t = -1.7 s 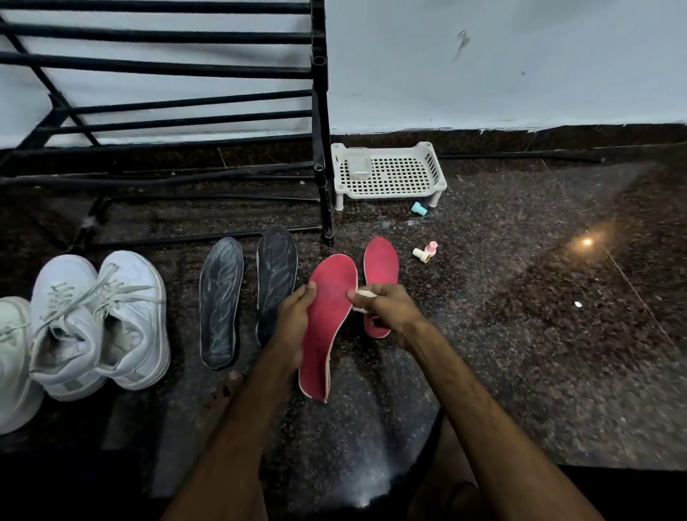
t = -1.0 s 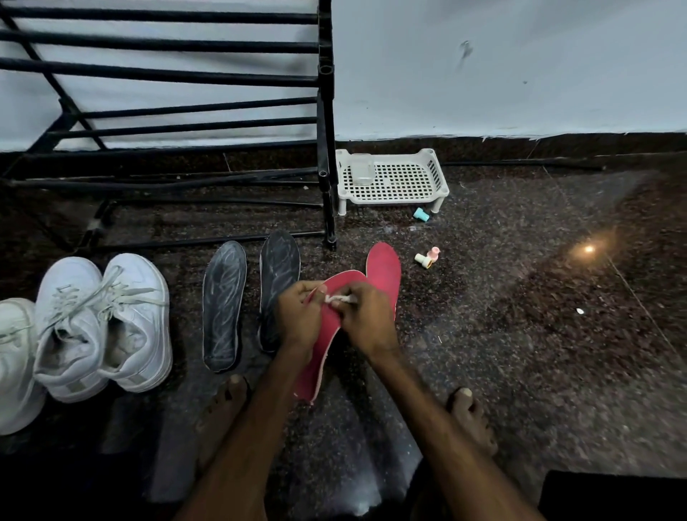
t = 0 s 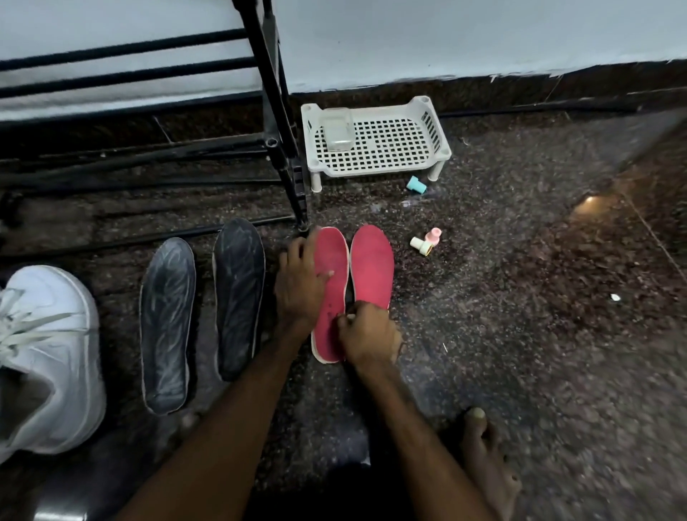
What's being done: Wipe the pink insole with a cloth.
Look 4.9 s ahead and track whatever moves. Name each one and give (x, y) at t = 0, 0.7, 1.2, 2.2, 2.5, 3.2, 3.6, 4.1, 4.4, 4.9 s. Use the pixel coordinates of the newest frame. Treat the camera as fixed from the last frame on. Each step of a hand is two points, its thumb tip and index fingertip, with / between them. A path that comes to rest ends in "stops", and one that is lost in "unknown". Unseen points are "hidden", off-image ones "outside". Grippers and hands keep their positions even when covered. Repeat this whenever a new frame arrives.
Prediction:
pink insole: (332, 292) (329, 292) (330, 292) (328, 293) (327, 295) (328, 308) stops
small white cloth: hidden hidden hidden (342, 252) (314, 277) (342, 293) (341, 289) (352, 278) (333, 273) (328, 269)
left hand: (331, 275)/(316, 236) (330, 294)/(327, 265) (325, 282)/(300, 247) (326, 301)/(291, 272) (314, 297)/(293, 282) (325, 319)/(295, 308) (323, 306)/(319, 285) (297, 285)/(298, 291) (328, 309)/(312, 268) (332, 310)/(311, 258)
right hand: (344, 313)/(353, 312) (345, 312)/(358, 310) (345, 310)/(358, 311) (342, 259)/(337, 245) (328, 290)/(313, 272) (340, 291)/(356, 277) (342, 295)/(338, 293) (349, 276)/(345, 267) (324, 278)/(330, 270) (335, 268)/(330, 263)

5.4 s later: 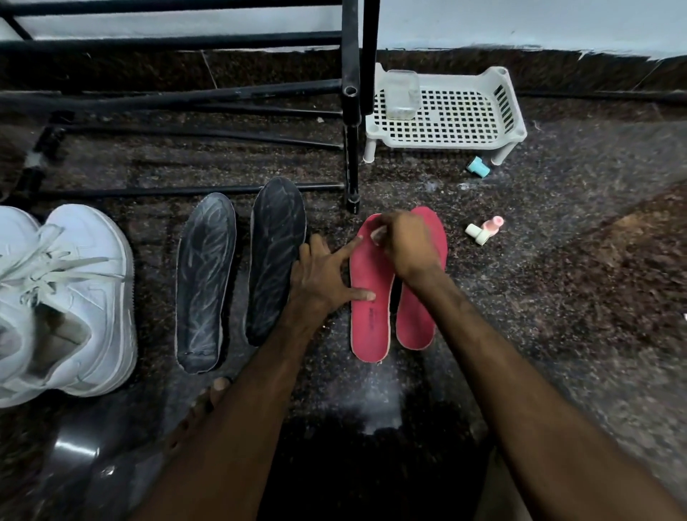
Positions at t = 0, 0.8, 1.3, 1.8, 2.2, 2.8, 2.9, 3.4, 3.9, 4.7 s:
small white cloth: (378, 233) (372, 269) (380, 246) (381, 243) (350, 273) (353, 289) (369, 271) (352, 271) (354, 272) (406, 267)
left hand: (376, 297)/(359, 234) (372, 317)/(358, 235) (373, 319)/(357, 233) (374, 316)/(356, 232) (365, 308)/(359, 229) (358, 303)/(359, 232) (372, 317)/(357, 232) (370, 315)/(358, 231) (363, 311)/(358, 230) (359, 284)/(336, 275)
right hand: (390, 239)/(374, 235) (380, 274)/(369, 262) (388, 243)/(383, 237) (384, 245)/(378, 241) (356, 276)/(347, 267) (357, 296)/(348, 286) (377, 276)/(361, 272) (360, 273)/(353, 260) (359, 275)/(353, 268) (396, 269)/(398, 267)

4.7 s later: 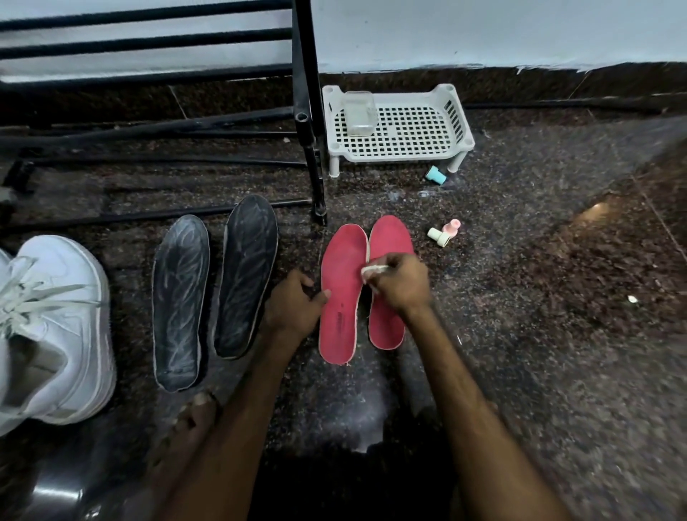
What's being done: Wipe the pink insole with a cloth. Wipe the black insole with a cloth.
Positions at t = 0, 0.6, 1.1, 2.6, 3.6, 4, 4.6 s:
black insole: (246, 274) (246, 274) (246, 274) (249, 271) (120, 417) (90, 469) outside
small white cloth: (374, 272) (358, 234) (352, 247) (317, 293) (257, 412) (168, 347) hidden
left hand: (330, 292)/(309, 285) (352, 305)/(324, 304) (353, 303)/(325, 298) (252, 290)/(220, 279) outside/(102, 135) unknown
right hand: (364, 275)/(366, 273) (362, 237)/(358, 230) (356, 250)/(351, 246) (305, 298)/(305, 284) (185, 386)/(211, 419) unknown

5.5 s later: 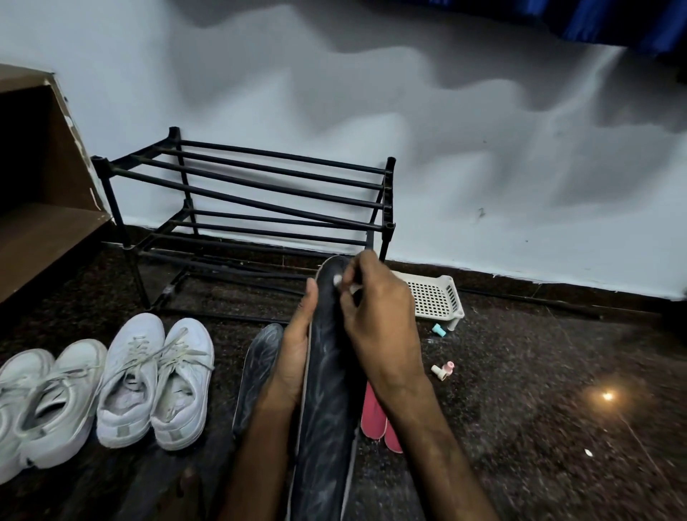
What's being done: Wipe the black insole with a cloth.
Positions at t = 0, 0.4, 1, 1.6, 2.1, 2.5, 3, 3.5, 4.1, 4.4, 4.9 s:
black insole: (330, 387) (333, 382) (323, 367) (337, 368) (318, 366) (324, 375) (327, 375) (333, 384) (334, 387) (319, 380) (313, 386)
small white cloth: (342, 281) (338, 288) (319, 324) (338, 288) (375, 292) (370, 298) (382, 279) (347, 268) (324, 289) (314, 343) (312, 365)
left hand: (326, 284)/(377, 290) (308, 280)/(358, 290) (281, 270)/(342, 264) (303, 273)/(364, 281) (281, 268)/(335, 272) (297, 277)/(350, 279) (295, 277)/(342, 276) (314, 284)/(358, 280) (317, 280)/(354, 284) (296, 275)/(330, 255) (290, 280)/(326, 267)
right hand: (348, 286)/(348, 281) (333, 289)/(342, 283) (313, 320)/(325, 315) (328, 283)/(344, 278) (365, 288)/(379, 276) (359, 301)/(369, 278) (384, 261)/(390, 272) (345, 269)/(344, 259) (332, 287)/(330, 277) (318, 340)/(315, 341) (310, 361)/(310, 365)

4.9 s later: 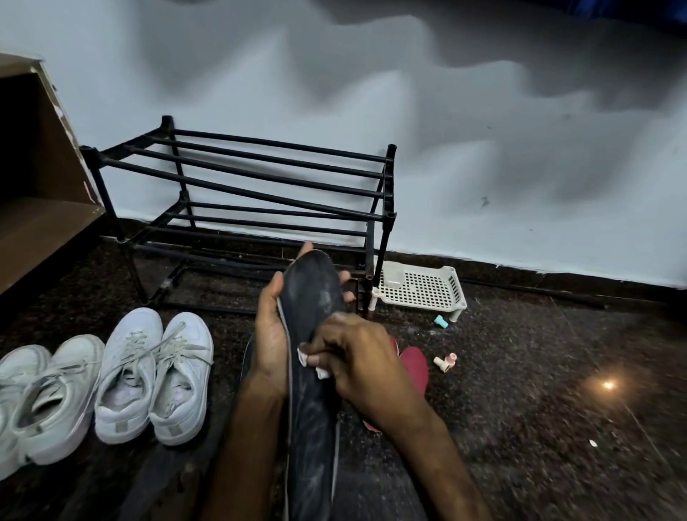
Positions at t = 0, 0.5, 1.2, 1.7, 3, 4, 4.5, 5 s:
black insole: (312, 381) (327, 380) (327, 379) (322, 378) (332, 393) (320, 390) (331, 385) (325, 372)
small white cloth: (310, 360) (322, 332) (310, 320) (350, 287) (326, 277) (307, 282) (302, 270) (312, 266)
left hand: (286, 272)/(324, 258) (286, 272)/(328, 258) (287, 266)/(344, 271) (348, 296)/(337, 267) (307, 268)/(349, 267) (271, 274)/(338, 269) (261, 274)/(332, 265) (243, 267)/(312, 260)
right hand: (309, 356)/(308, 360) (327, 330)/(323, 319) (315, 334)/(316, 311) (352, 301)/(357, 286) (344, 303)/(326, 278) (322, 312)/(296, 281) (323, 302)/(290, 264) (332, 298)/(303, 252)

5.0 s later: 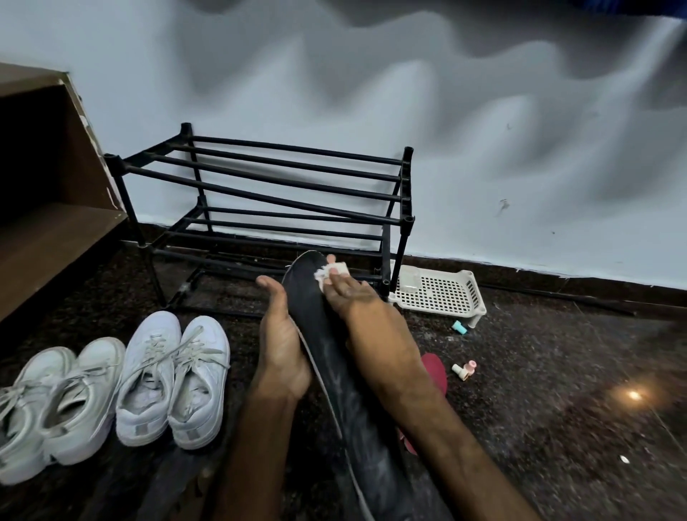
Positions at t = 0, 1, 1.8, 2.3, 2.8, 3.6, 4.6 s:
black insole: (343, 381) (347, 371) (346, 387) (343, 387) (326, 360) (312, 349) (307, 329)
small white cloth: (331, 273) (372, 313) (385, 352) (373, 370) (376, 334) (310, 353) (313, 363)
left hand: (261, 273)/(330, 266) (281, 266)/(325, 277) (309, 275)/(340, 294) (297, 304)/(318, 315) (283, 314)/(335, 308) (268, 296)/(333, 299) (268, 285)/(327, 282)
right hand: (350, 306)/(322, 258) (394, 323)/(367, 289) (386, 368)/(362, 349) (357, 335)/(348, 361) (377, 340)/(377, 322) (319, 370)/(311, 361) (315, 377)/(316, 374)

